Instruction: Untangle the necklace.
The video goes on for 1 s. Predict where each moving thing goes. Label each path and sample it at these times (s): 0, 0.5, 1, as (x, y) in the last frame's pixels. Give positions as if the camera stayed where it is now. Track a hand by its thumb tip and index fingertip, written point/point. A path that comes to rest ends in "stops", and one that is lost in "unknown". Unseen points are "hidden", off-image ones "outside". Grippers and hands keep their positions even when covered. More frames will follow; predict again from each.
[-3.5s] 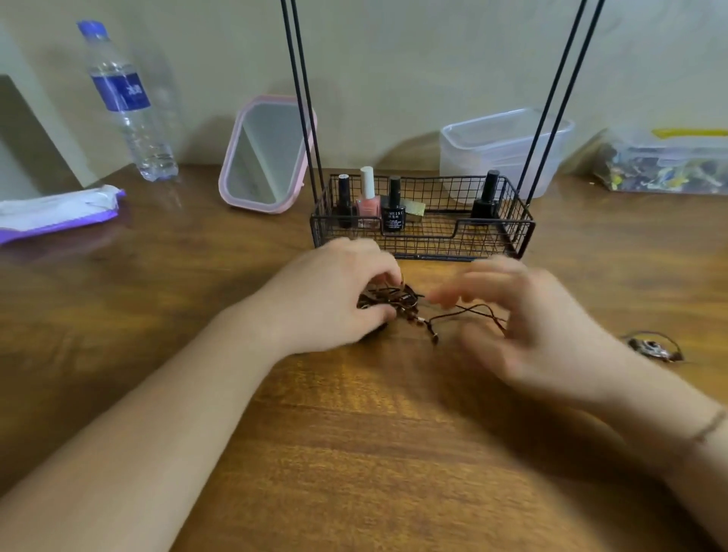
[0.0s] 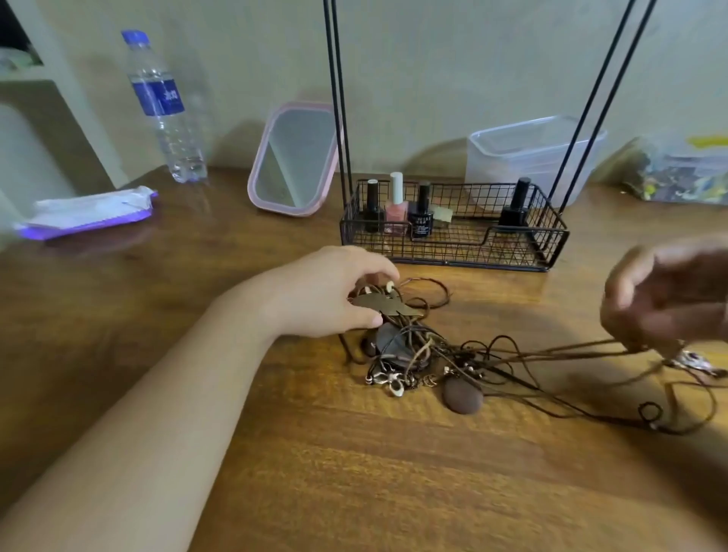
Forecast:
left hand: (389, 319)/(410, 277) (425, 262)/(431, 243) (445, 282)/(455, 251)

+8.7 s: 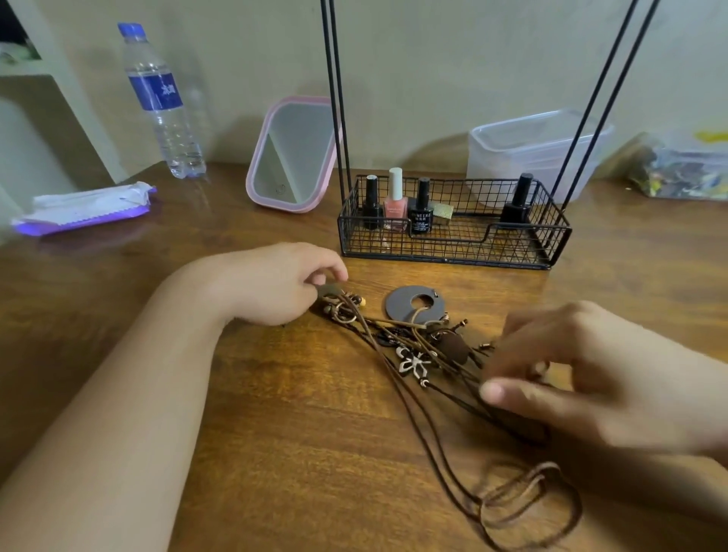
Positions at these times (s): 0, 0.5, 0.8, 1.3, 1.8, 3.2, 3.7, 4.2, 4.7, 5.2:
tangled bunch of cord necklaces with pendants: (419, 341) (422, 343) (430, 359) (439, 366) (445, 376) (465, 372) (459, 369) stops
left hand: (317, 285)/(359, 280) (330, 313)/(361, 285) (329, 310)/(370, 298) (328, 273)/(355, 280) (324, 317)/(337, 309) (417, 318)/(433, 301) (408, 305)/(419, 303) (390, 291)/(399, 290) (384, 272)/(392, 273) (428, 260)/(440, 245)
right hand: (480, 391)/(490, 408) (472, 363)/(480, 354) (517, 375)/(530, 365) (391, 291)/(349, 302) (355, 331)/(353, 325) (570, 49)/(580, 18) (558, 56)/(550, 83) (440, 345)/(431, 320) (433, 321)/(440, 321) (468, 133)/(432, 141)

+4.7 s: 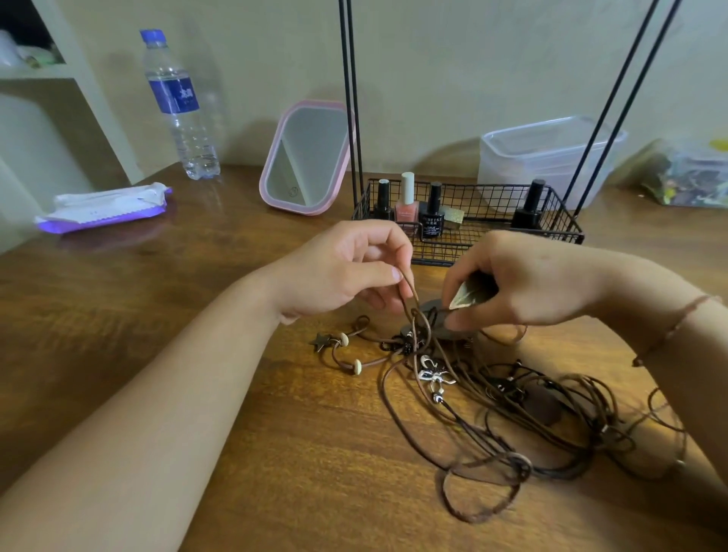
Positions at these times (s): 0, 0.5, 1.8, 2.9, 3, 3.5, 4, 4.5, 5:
tangled bunch of cord necklaces with pendants: (461, 376) (464, 374) (468, 363) (481, 363) (483, 364) (496, 363) (482, 371) (479, 376) (469, 379)
left hand: (396, 275)/(404, 277) (441, 264)/(452, 250) (431, 289)/(431, 279) (456, 361)/(442, 344) (469, 357)/(457, 327) (470, 338)/(507, 350) (501, 319)/(505, 338) (501, 320)/(507, 332) (495, 318)/(506, 326)
right hand: (444, 324)/(451, 325) (483, 140)/(446, 147) (592, 294)/(589, 284) (555, 304)/(556, 331) (557, 317)/(556, 333) (575, 297)/(542, 299) (552, 327)/(552, 314) (543, 341)/(523, 289) (514, 361)/(524, 341)

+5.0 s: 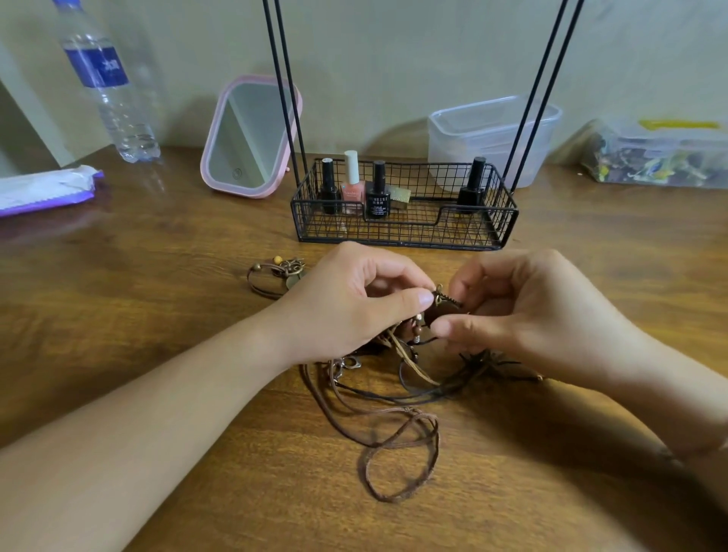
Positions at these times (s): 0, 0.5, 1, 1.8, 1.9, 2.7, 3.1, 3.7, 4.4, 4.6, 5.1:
tangled bunch of cord necklaces with pendants: (404, 353) (403, 352) (405, 353) (400, 356) (398, 352) (399, 347) (395, 348) (391, 353) (388, 348) (391, 348) (399, 350)
left hand: (425, 292)/(437, 299) (423, 294)/(432, 306) (427, 284)/(384, 330) (424, 302)/(434, 306) (428, 282)/(439, 307) (403, 258)/(408, 278) (420, 279)/(420, 286) (422, 291)/(435, 293) (400, 248)/(409, 266) (404, 255)/(416, 267) (412, 278)/(437, 269)
right hand: (438, 332)/(451, 312) (438, 301)/(439, 296) (438, 301)/(436, 300) (442, 297)/(432, 291) (443, 293)/(431, 287) (457, 277)/(450, 281) (452, 291)/(441, 289) (442, 295)/(433, 299) (449, 269)/(437, 282) (427, 283)/(430, 301) (520, 198)/(535, 211)

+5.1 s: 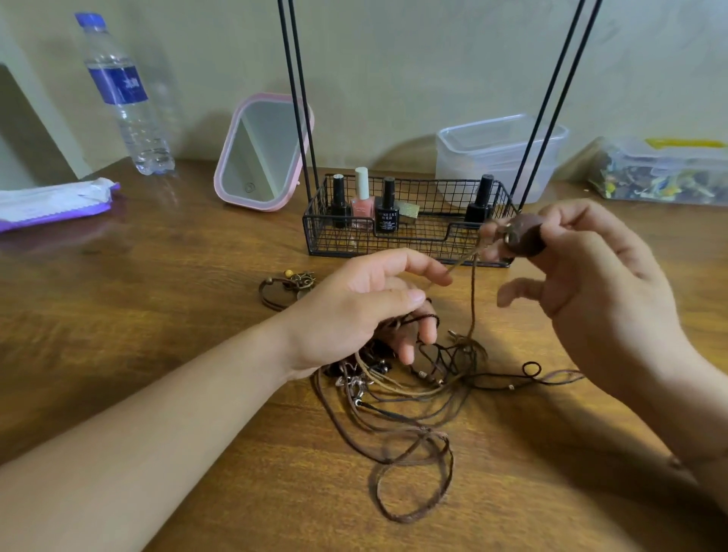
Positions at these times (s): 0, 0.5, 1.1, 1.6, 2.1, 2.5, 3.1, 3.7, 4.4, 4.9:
tangled bunch of cord necklaces with pendants: (409, 366) (416, 350) (461, 350) (457, 365) (459, 374) (440, 368) (429, 372) (401, 356) (395, 350) (407, 359)
left hand: (423, 296)/(447, 287) (401, 328)/(439, 275) (502, 369)/(491, 296) (477, 329)/(475, 334) (487, 358)/(490, 315) (479, 330)/(481, 285) (471, 345)/(484, 274) (382, 215)/(411, 221) (383, 233)/(415, 236) (453, 332)/(420, 348)
right hand: (531, 221)/(545, 233) (664, 143)/(626, 162) (617, 153)/(603, 175) (624, 153)/(600, 170) (596, 166)/(577, 182) (556, 202)/(544, 217) (470, 284)/(475, 286) (483, 346)/(455, 324) (443, 325)/(454, 335) (461, 306)/(452, 325)

